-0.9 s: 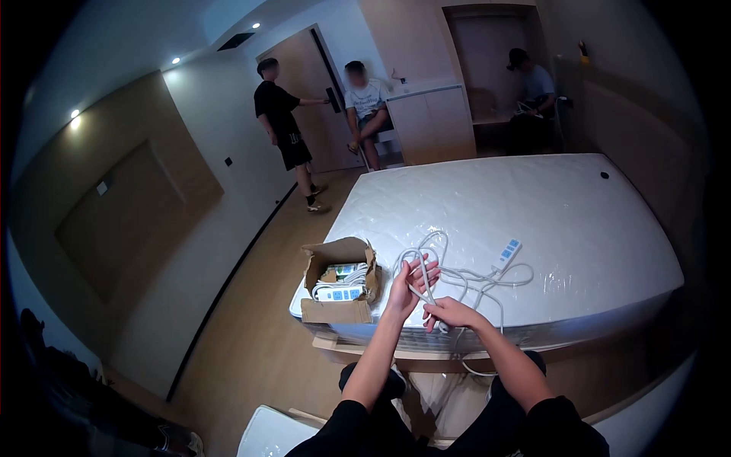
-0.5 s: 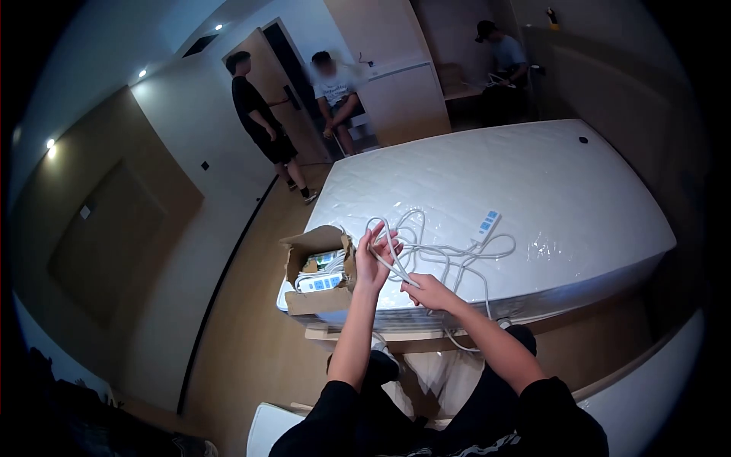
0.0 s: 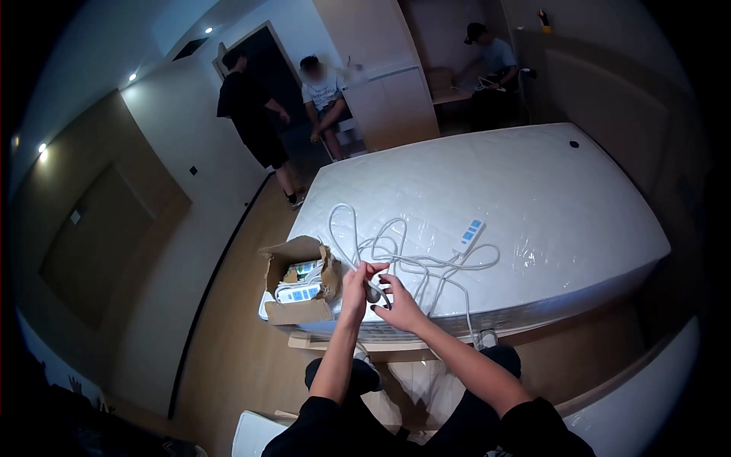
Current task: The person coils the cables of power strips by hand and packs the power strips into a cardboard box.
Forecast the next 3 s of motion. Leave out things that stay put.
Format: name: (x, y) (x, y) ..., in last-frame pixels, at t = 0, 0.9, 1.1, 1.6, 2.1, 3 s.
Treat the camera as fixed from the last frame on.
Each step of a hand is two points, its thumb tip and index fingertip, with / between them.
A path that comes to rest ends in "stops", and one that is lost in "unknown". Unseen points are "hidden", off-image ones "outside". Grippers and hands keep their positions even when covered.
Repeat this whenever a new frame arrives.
white power strip with long cable: (377, 265) (371, 271) (382, 272) (377, 270) (382, 267) (389, 291)
left hand: (361, 263)/(370, 271) (361, 280)/(371, 286) (388, 304)/(382, 297) (372, 295)/(369, 303) (393, 302)/(390, 282) (395, 319)/(383, 333)
right hand: (375, 307)/(382, 282) (400, 301)/(401, 298) (395, 298)/(396, 294) (404, 271)/(407, 265) (387, 260)/(389, 245) (381, 250)/(362, 263)

